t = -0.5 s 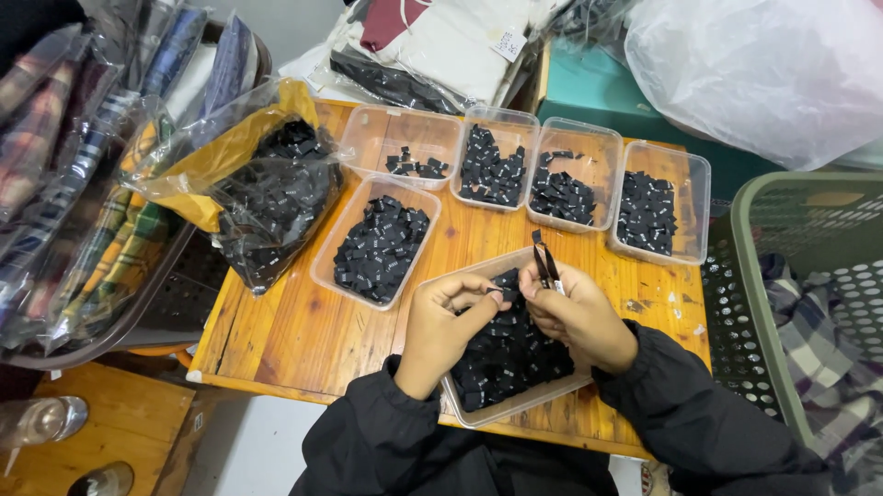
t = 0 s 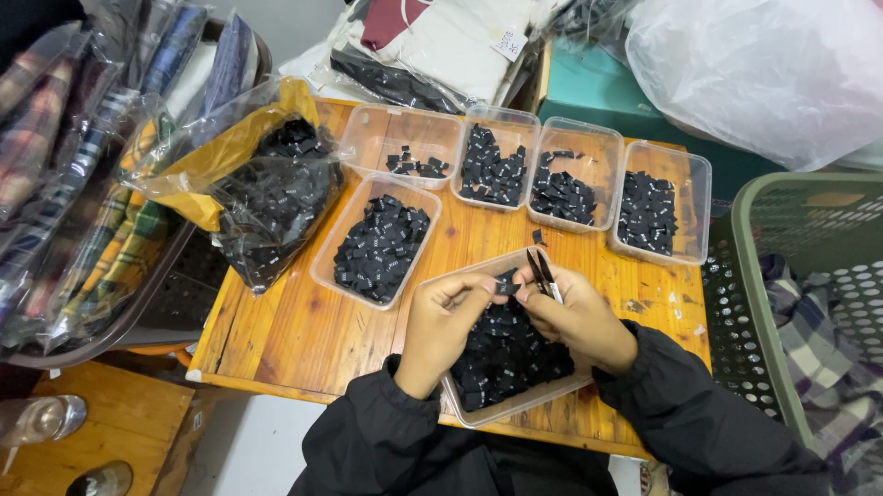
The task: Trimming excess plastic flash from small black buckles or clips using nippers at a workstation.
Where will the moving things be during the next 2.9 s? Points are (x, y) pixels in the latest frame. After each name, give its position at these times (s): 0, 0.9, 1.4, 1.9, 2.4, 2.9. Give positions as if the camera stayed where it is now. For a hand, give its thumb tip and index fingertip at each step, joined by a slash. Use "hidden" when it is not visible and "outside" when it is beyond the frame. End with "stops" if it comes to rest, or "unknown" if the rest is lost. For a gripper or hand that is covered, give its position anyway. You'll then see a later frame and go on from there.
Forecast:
small thread nippers with black blades: (548, 280) (525, 290) stops
right hand: (518, 294)/(514, 288) (527, 275)/(519, 311) (525, 273)/(524, 314) stops

